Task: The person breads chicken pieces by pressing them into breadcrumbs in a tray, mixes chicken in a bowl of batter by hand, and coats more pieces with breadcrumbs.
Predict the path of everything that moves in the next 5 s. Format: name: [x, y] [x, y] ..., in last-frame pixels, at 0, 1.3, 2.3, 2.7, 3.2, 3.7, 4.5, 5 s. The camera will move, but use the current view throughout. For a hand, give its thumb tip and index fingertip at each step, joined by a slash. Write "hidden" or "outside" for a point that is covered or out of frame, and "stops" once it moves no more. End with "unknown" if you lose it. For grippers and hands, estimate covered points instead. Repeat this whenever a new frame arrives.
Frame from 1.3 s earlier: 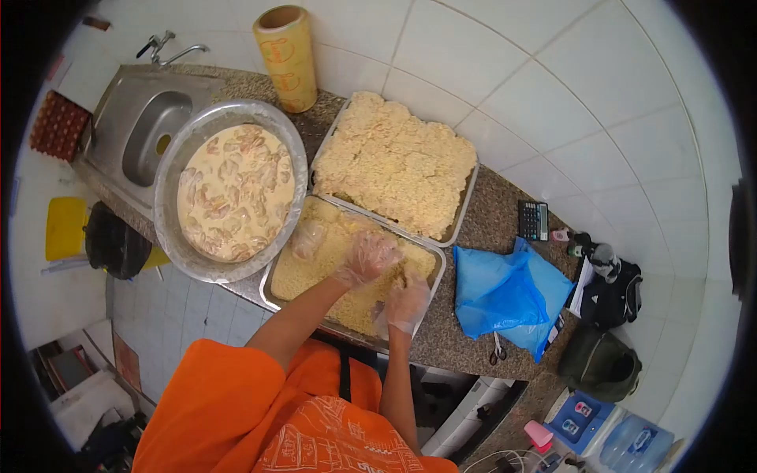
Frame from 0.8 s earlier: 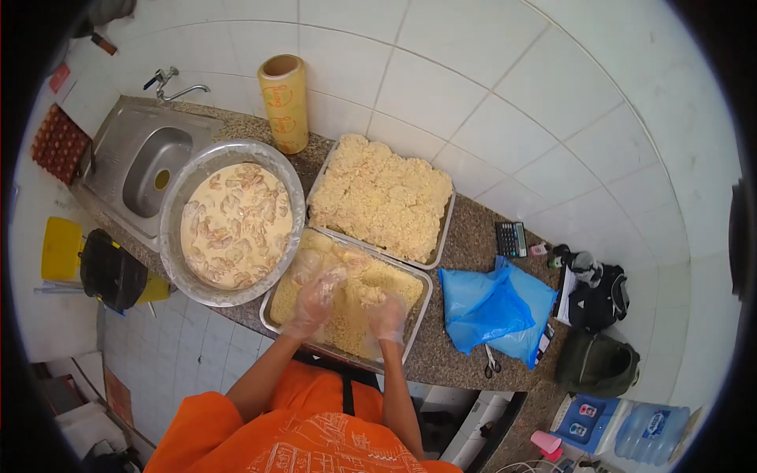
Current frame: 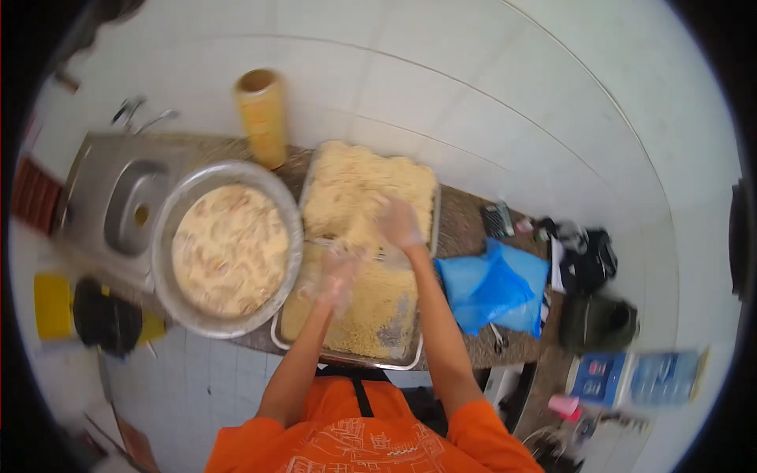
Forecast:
battered chicken piece with crumbs: [349, 263] [349, 263] [368, 275] [363, 286] [393, 280] [374, 290] [401, 316] [411, 317]
left hand: [363, 247]/[356, 240] [365, 316]/[363, 298] [352, 322]/[348, 311] [343, 334]/[339, 322] [353, 310]/[350, 288] [351, 321]/[354, 311] [388, 285]/[390, 276] [366, 275]/[366, 264]
right hand: [373, 218]/[377, 197] [365, 306]/[377, 292] [371, 280]/[381, 278] [377, 314]/[385, 301] [381, 293]/[394, 275] [368, 296]/[369, 291] [401, 324]/[398, 315] [412, 324]/[411, 316]

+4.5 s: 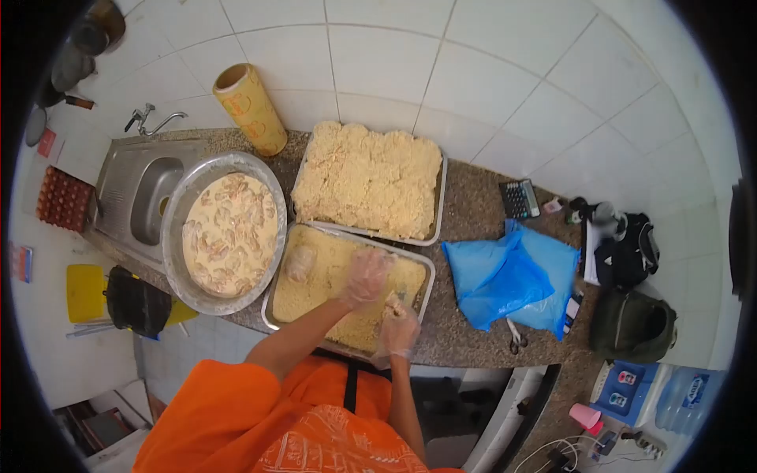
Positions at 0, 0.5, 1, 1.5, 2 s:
battered chicken piece with crumbs: [394, 305] [404, 306] [358, 282] [342, 277] [370, 288]
left hand: [382, 270]/[384, 260] [361, 258]/[361, 247] [313, 303]/[308, 287] [343, 326]/[339, 312] [328, 286]/[329, 279]
right hand: [391, 313]/[389, 303] [404, 314]/[404, 306] [352, 291]/[358, 284] [365, 315]/[379, 293] [364, 298]/[376, 276]

